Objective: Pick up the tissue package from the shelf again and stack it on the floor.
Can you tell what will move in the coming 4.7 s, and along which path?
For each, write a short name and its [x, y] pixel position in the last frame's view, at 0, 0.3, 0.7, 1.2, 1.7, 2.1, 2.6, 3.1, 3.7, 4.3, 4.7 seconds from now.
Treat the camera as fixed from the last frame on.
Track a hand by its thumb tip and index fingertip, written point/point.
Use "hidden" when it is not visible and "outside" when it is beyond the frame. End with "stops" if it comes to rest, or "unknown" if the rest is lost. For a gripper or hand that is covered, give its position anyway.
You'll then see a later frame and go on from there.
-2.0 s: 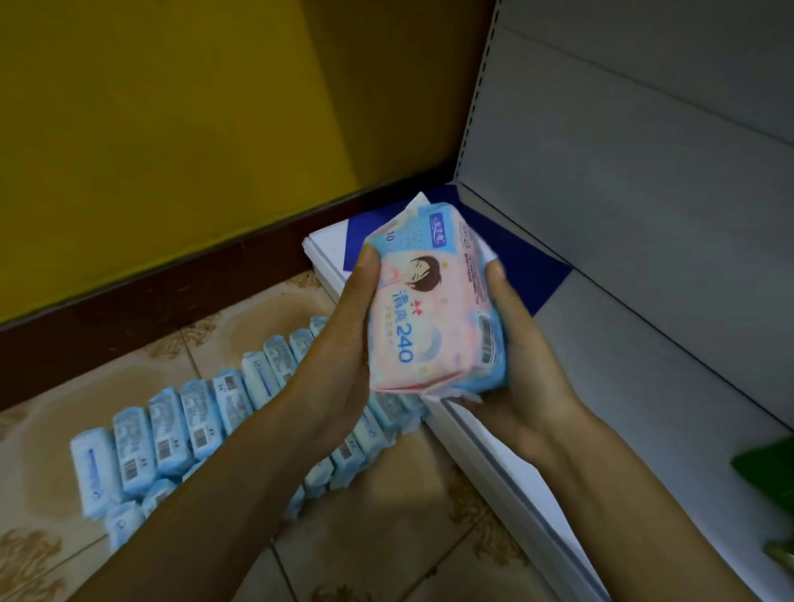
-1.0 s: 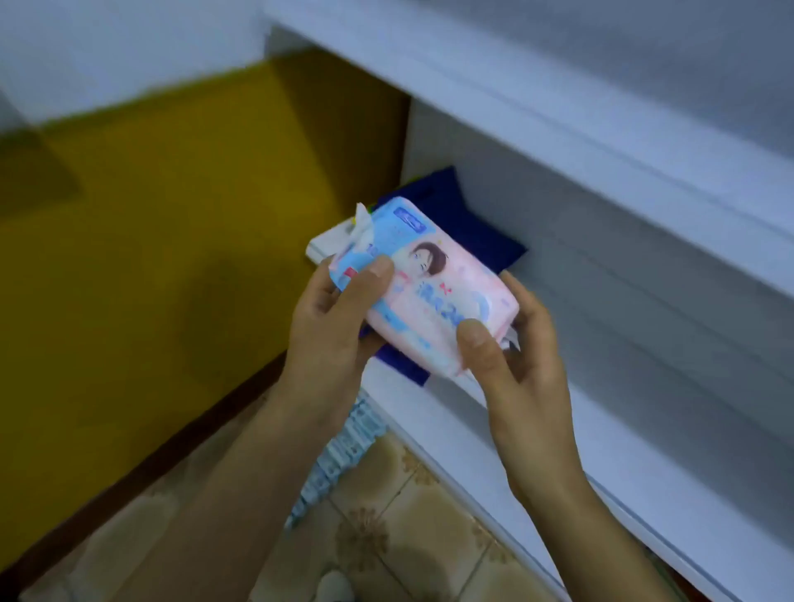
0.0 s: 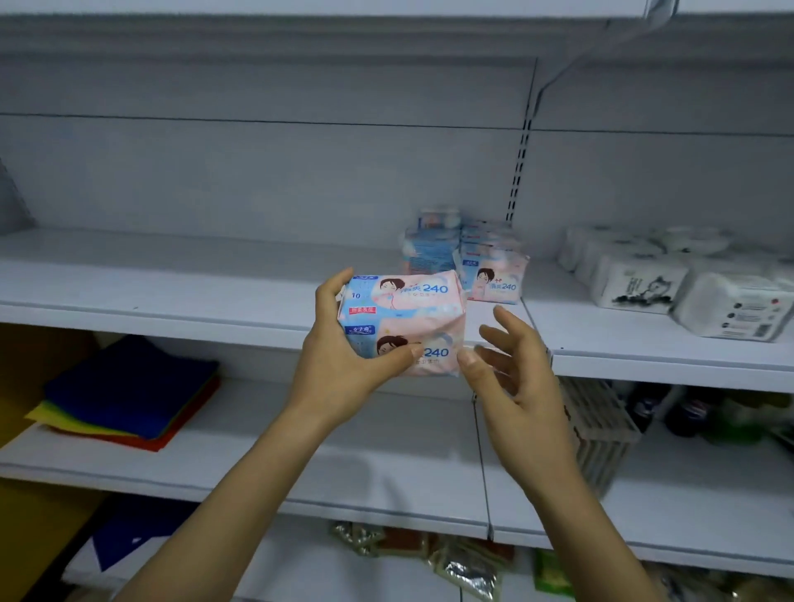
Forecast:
pink and blue 240 tissue pack: [402, 323] [411, 295] [422, 266] [433, 268] [428, 268] [419, 268] stops
left hand: [419, 349]/[365, 269] [423, 317]/[376, 254] [428, 280]/[405, 238] [441, 274]/[422, 244] [437, 270]/[390, 239] [369, 330]/[317, 279] [8, 566]/outside outside outside outside outside
right hand: [468, 356]/[490, 302] [466, 332]/[477, 294] [484, 243]/[491, 229] [493, 242]/[498, 240] [491, 245]/[491, 250] [414, 303]/[420, 278] [138, 500]/[154, 436] outside outside outside outside

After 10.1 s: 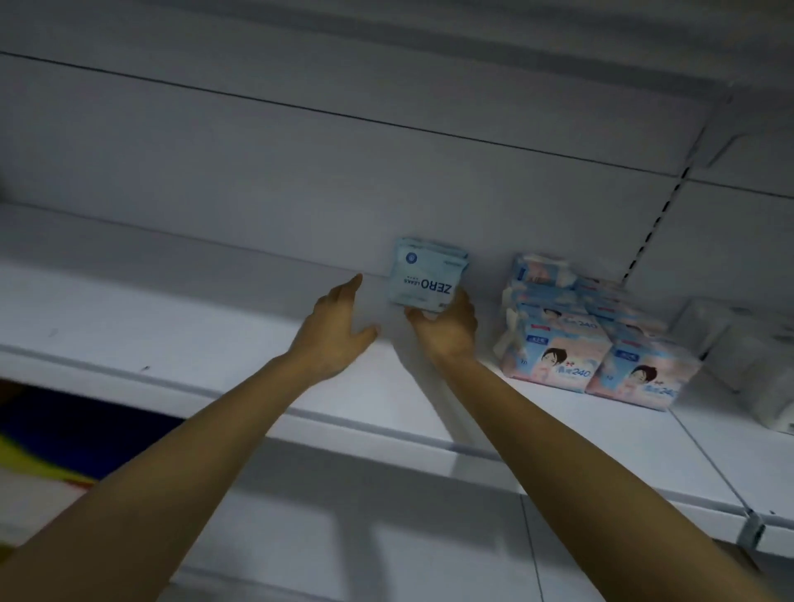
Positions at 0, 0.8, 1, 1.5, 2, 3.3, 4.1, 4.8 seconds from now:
light blue ZERO tissue pack: hidden outside outside outside outside outside outside [420, 518]
light blue tissue pack: hidden outside outside outside outside outside outside [377, 439]
left hand: [379, 326]/[357, 276] outside outside outside outside outside outside [372, 479]/[378, 407]
right hand: [403, 307]/[438, 291] outside outside outside outside outside outside [432, 565]/[431, 456]

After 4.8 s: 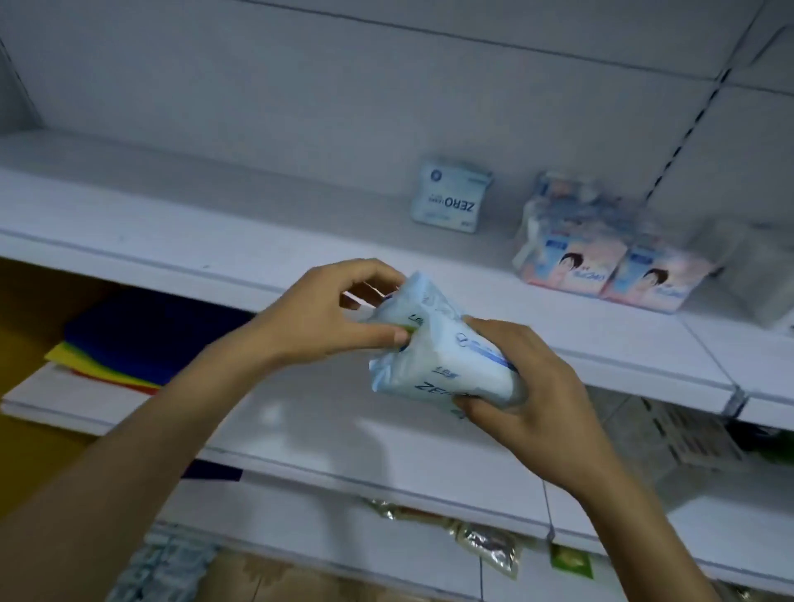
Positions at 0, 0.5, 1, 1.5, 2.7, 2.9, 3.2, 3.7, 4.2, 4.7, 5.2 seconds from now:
light blue ZERO tissue pack: [453, 362] [434, 241] [454, 217] [454, 214] [444, 214] stops
light blue tissue pack: [416, 308] [436, 210] [458, 179] [456, 178] hidden hidden hidden hidden hidden hidden hidden
left hand: [412, 337]/[415, 286] [410, 218]/[408, 200] [425, 169]/[409, 158] [448, 200]/[445, 168] [212, 303]/[159, 250] [58, 423]/outside outside outside outside outside outside
right hand: [461, 402]/[461, 321] [447, 259]/[449, 213] [453, 219]/[503, 181] [453, 215]/[477, 197] [249, 302]/[244, 248] [158, 419]/[135, 363] [84, 581]/[45, 521] outside outside outside outside

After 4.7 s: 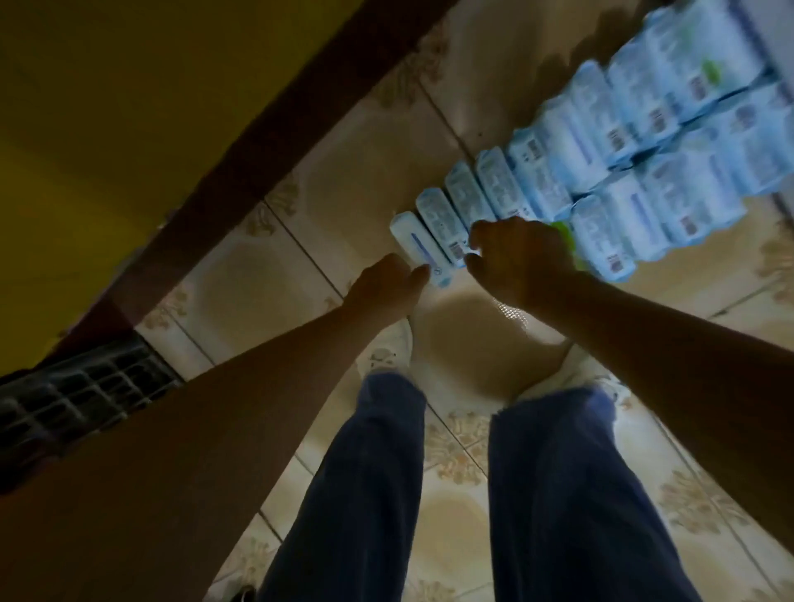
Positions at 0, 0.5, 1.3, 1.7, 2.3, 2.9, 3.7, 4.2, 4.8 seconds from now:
light blue pack with green smiley: [419, 247] [406, 289] hidden hidden hidden hidden hidden hidden hidden
light blue pack with green smiley: [444, 225] [452, 250] hidden hidden hidden hidden hidden hidden hidden
left hand: [430, 260]/[409, 278] [403, 291]/[398, 302] unknown
right hand: [466, 245]/[477, 234] [486, 273]/[485, 279] unknown

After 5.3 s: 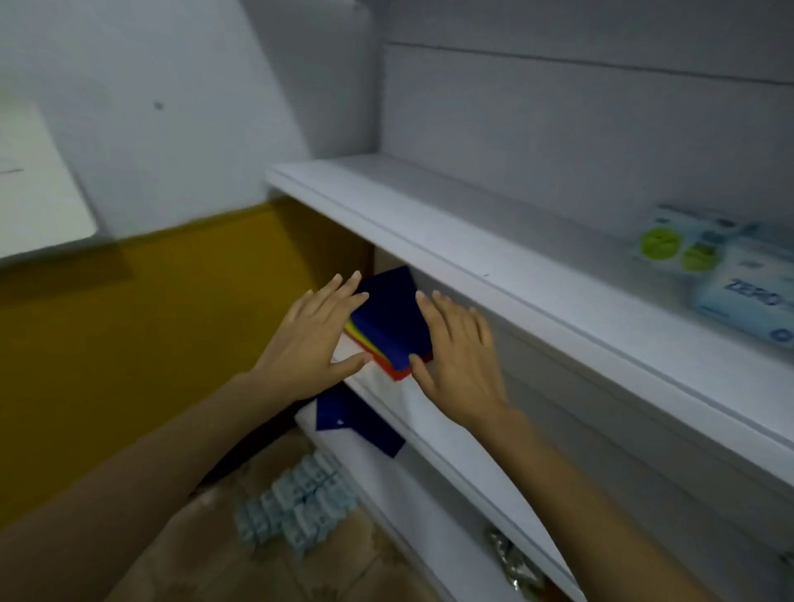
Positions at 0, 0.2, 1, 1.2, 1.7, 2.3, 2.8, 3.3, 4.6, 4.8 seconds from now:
light blue pack with green smiley: hidden [244, 522] [244, 522] [244, 522] [244, 522] [244, 522] [237, 494] [230, 293] [655, 277] [647, 236]
light blue pack with green smiley: hidden [258, 515] [258, 515] [258, 515] [258, 515] [258, 515] [254, 485] [256, 287] [781, 293] [741, 248]
left hand: [373, 352]/[366, 295] [294, 404]/[288, 349] [162, 395]/[162, 362] [171, 406]/[171, 376] [229, 474]/[224, 467] [248, 530]/[242, 542] [241, 501]/[241, 509] [234, 311]/[244, 313] [683, 290]/[650, 217] [652, 247]/[644, 207]
right hand: [412, 354]/[424, 296] [365, 429]/[366, 368] [218, 451]/[233, 399] [230, 419]/[253, 405] [278, 467]/[282, 459] [259, 523]/[267, 518] [263, 495]/[265, 501] [264, 314]/[266, 312] outside [666, 263]/[771, 211]

